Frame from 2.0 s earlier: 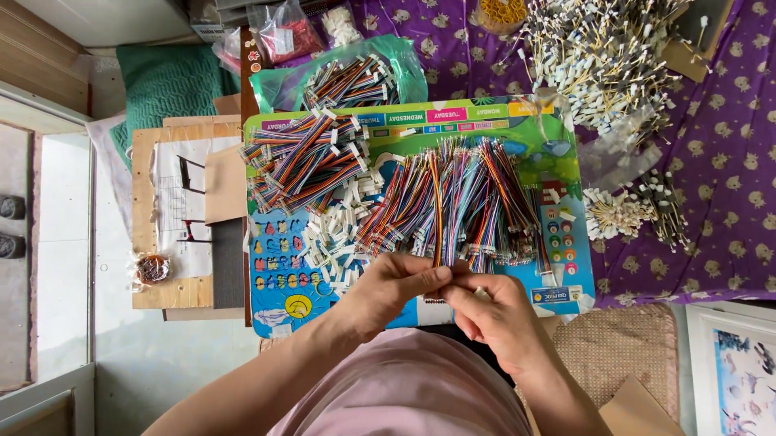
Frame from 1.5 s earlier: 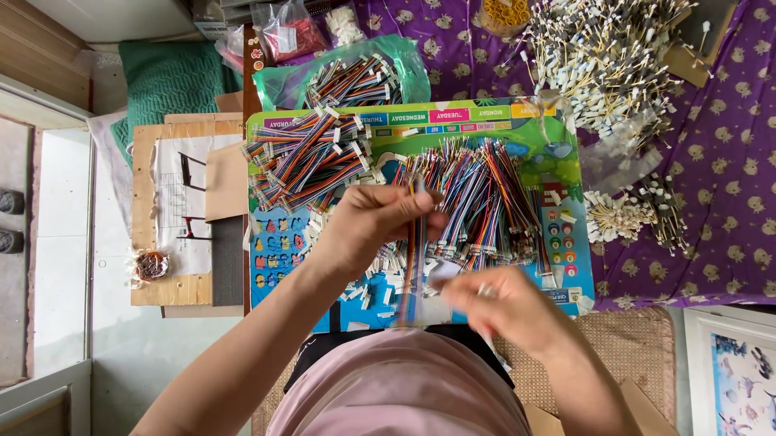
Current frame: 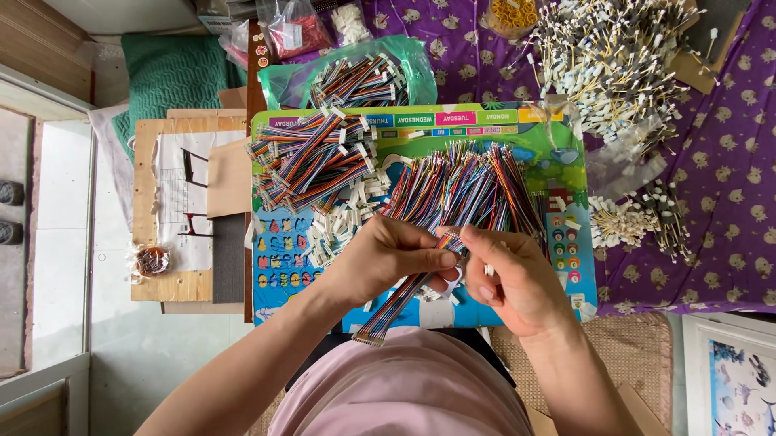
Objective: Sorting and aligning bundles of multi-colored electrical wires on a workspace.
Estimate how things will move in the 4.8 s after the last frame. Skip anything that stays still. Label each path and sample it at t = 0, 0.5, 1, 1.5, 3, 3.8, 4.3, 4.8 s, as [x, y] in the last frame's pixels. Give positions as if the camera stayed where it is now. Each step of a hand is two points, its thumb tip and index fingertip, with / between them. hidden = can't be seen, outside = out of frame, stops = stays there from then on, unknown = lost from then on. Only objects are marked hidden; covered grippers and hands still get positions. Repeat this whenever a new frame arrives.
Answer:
multi-colored wire bundle: [406, 288] [410, 286] [410, 287] [405, 283] [378, 284] [375, 284] [375, 288] [373, 293]
small white connector housing: hidden hidden hidden hidden [453, 274] [451, 278] [449, 279] [445, 290]
left hand: [455, 262]/[453, 270] [452, 262]/[452, 268] [458, 252]/[457, 268] [450, 248]/[451, 266] [438, 291]/[436, 296] [435, 290]/[439, 292] [436, 293]/[440, 292] [436, 297]/[438, 303]
right hand: [468, 230]/[462, 274] [476, 232]/[466, 271] [473, 224]/[478, 291] [482, 238]/[446, 231] [463, 277]/[446, 261] [454, 281]/[443, 275] [453, 279]/[444, 276] [444, 285]/[440, 282]

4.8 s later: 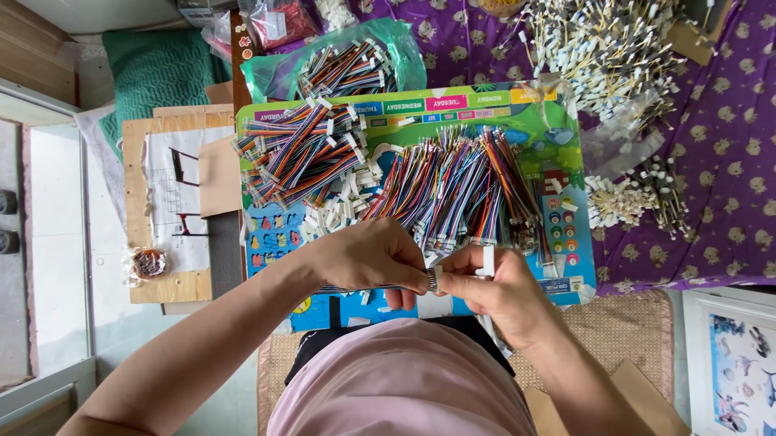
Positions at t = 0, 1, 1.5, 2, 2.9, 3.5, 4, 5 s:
multi-colored wire bundle: [361, 288] [416, 278] [411, 264] [306, 212] [324, 193] stops
multi-colored wire bundle: hidden hidden hidden hidden [515, 197] [443, 230] [435, 190] [412, 220]
small white connector housing: [438, 280] [436, 276] [437, 263] hidden hidden hidden hidden hidden
left hand: [428, 288]/[431, 293] [423, 275]/[418, 295] [423, 271]/[407, 291] [378, 202]/[377, 214] [466, 221]/[441, 252] [439, 244]/[458, 259] [454, 253]/[456, 277] [417, 212]/[434, 206]
right hand: [437, 275]/[433, 272] [435, 273]/[434, 264] [435, 266]/[434, 260] [491, 222]/[467, 248] [523, 223]/[526, 236] [448, 277]/[433, 291] [447, 267]/[458, 295] [443, 283]/[461, 318]

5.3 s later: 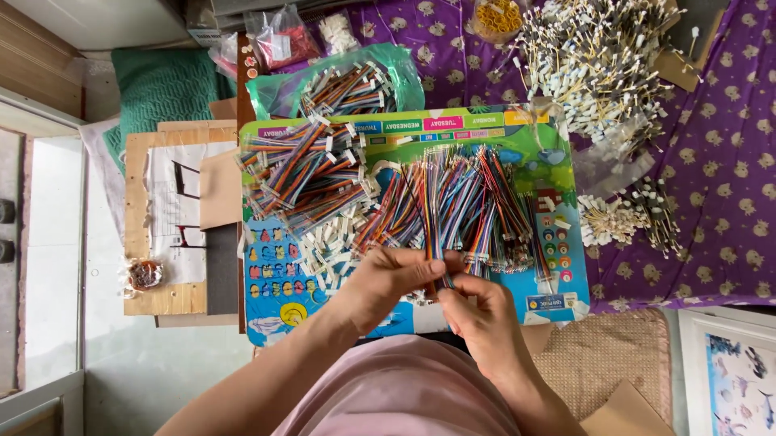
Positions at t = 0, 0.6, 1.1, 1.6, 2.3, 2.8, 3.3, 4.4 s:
multi-colored wire bundle: [434, 236] [406, 241] [406, 292] [403, 295] [391, 286] [388, 296] [376, 287] [427, 337]
handful of white plastic connectors: hidden hidden hidden hidden [478, 267] [475, 269] [472, 271] [524, 267]
small white connector housing: hidden hidden hidden hidden hidden [446, 260] [436, 258] [482, 282]
left hand: [441, 268]/[442, 282] [397, 188]/[416, 184] [449, 263]/[449, 276] [448, 268]/[450, 279] [433, 253]/[435, 269] [441, 277]/[443, 284] [426, 267]/[433, 276] [487, 312]/[483, 320]
right hand: [443, 296]/[458, 325] [423, 311]/[443, 342] [452, 232]/[443, 249] [455, 234]/[442, 251] [472, 249]/[441, 227] [448, 272]/[436, 248] [439, 273]/[431, 246] [493, 280]/[474, 275]

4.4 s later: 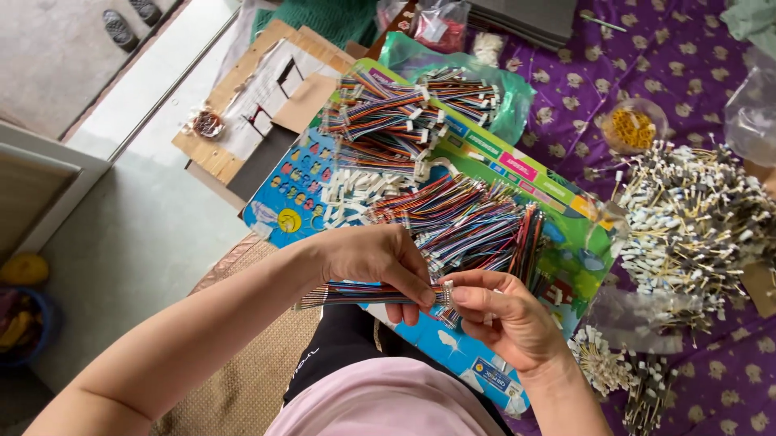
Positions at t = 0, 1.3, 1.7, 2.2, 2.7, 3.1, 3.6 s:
multi-colored wire bundle: [370, 293] [344, 275] [347, 261] [325, 227] [299, 194] [301, 188] [338, 202]
handful of white plastic connectors: [491, 305] [464, 281] [462, 266] [433, 243] [403, 226] [399, 230] [387, 235]
small white connector housing: [447, 292] [420, 279] [420, 265] [395, 244] [365, 213] [365, 206] [356, 208]
left hand: [433, 302]/[425, 311] [404, 285]/[388, 296] [405, 265]/[401, 274] [379, 233]/[373, 246] [348, 206]/[344, 216] [349, 191]/[339, 211] [349, 200]/[324, 206]
right hand: [458, 295]/[445, 282] [423, 283]/[418, 274] [421, 267]/[419, 261] [395, 245]/[397, 238] [368, 220]/[369, 220] [366, 217]/[369, 217] [357, 219]/[361, 214]

